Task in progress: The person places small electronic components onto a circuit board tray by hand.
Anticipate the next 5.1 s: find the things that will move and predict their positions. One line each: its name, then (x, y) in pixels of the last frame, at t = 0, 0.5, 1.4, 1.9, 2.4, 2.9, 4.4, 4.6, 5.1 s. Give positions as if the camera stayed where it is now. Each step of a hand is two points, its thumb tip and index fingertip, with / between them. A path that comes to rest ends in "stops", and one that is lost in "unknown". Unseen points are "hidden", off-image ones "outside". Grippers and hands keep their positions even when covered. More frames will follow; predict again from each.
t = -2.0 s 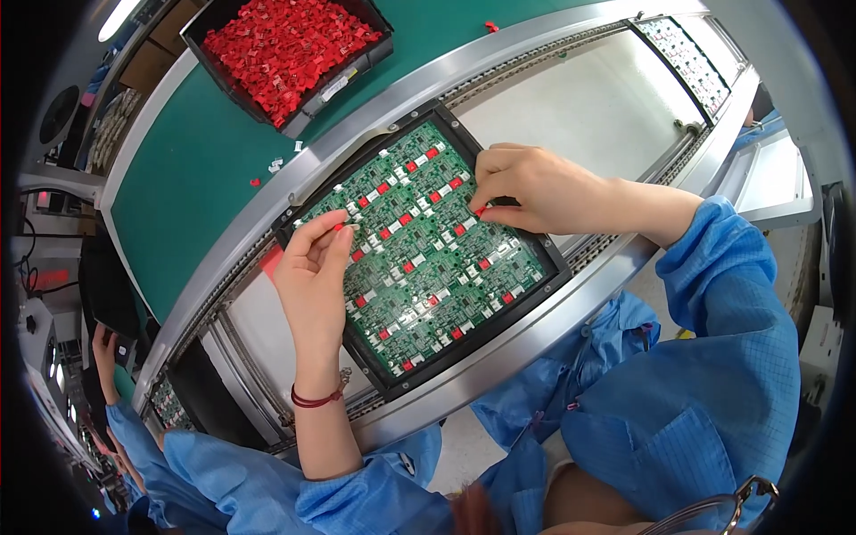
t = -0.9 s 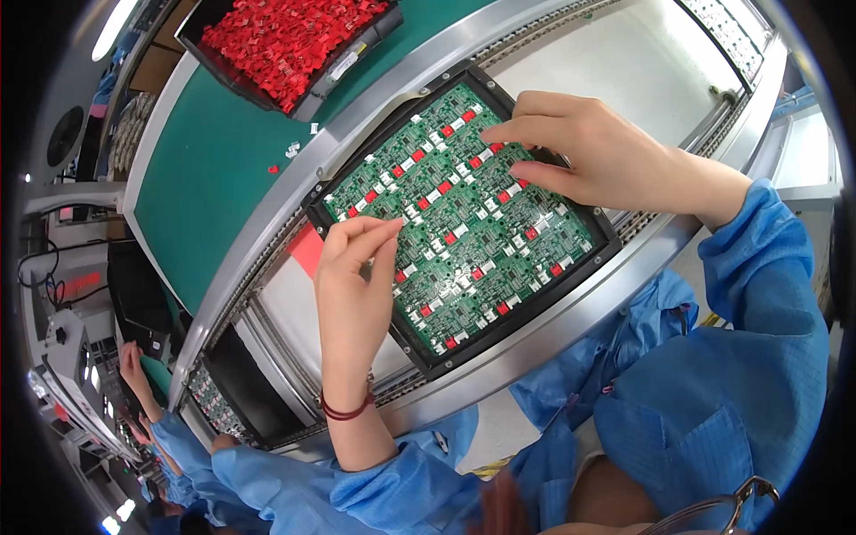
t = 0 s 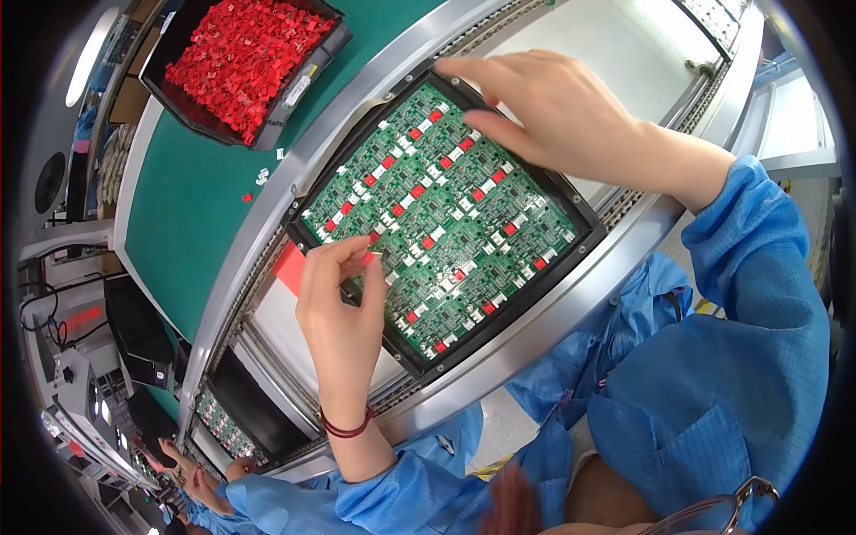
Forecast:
black tray of green circuit boards: (441, 221) (441, 221) (441, 221) (441, 221) (441, 221) (433, 237) (413, 259) stops
small red component: (369, 257) hidden hidden hidden hidden hidden (378, 304) (382, 303) (386, 304)
small red component: hidden hidden hidden hidden hidden hidden (530, 152) (527, 155) (522, 170)
left hand: (371, 267)/(360, 245) (295, 265)/(283, 250) (326, 400)/(314, 397) (371, 391)/(358, 384) (287, 264)/(269, 259) (344, 274)/(346, 269) (381, 318)/(363, 288) stops
right hand: (472, 125)/(461, 90) (454, 148)/(497, 132) (401, 126)/(386, 114) (297, 66)/(276, 54) (300, 73)/(292, 65) (276, 44)/(262, 50) (535, 157)/(527, 149) (535, 165)/(527, 157) (530, 174)/(522, 166)

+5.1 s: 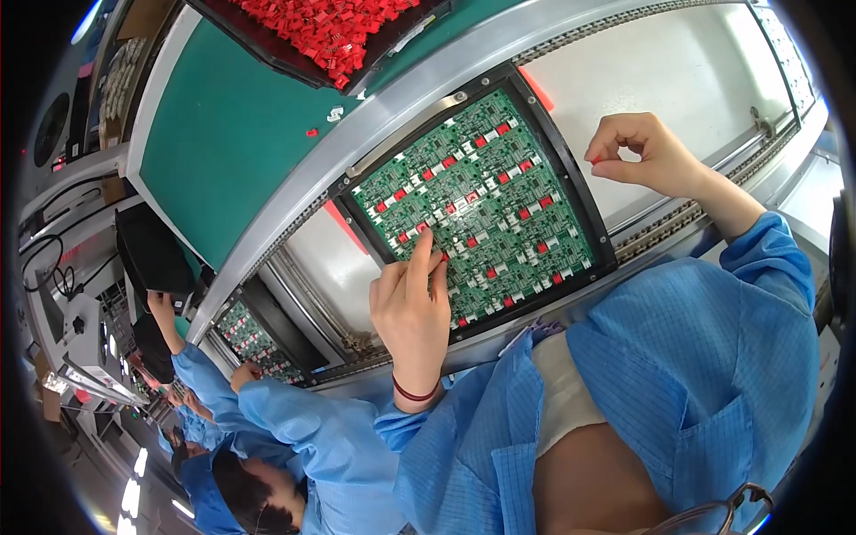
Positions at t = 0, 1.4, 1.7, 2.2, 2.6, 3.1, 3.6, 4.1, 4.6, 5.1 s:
black tray of green circuit boards: (475, 210) (475, 210) (475, 210) (475, 210) (475, 210) (475, 210) (475, 210) (475, 210) (475, 210) (454, 211)
small red component: (594, 165) (493, 229) (493, 232) (491, 230) (490, 226) (491, 224) (492, 225) (492, 228) (492, 231) (483, 221)
left hand: (439, 264)/(428, 233) (445, 258)/(439, 252) (441, 264)/(435, 258) (441, 263)/(437, 257) (440, 260)/(436, 250) (409, 263)/(397, 251) (438, 270)/(426, 261) (431, 264)/(424, 261) (432, 267)/(427, 265) (377, 267)/(361, 284)
right hand: (599, 171)/(595, 161) (510, 234)/(507, 220) (509, 241)/(505, 227) (507, 235)/(512, 226) (507, 235)/(505, 221) (505, 231)/(503, 219) (507, 228)/(506, 215) (506, 232)/(502, 220) (503, 238)/(499, 225) (543, 101)/(570, 96)

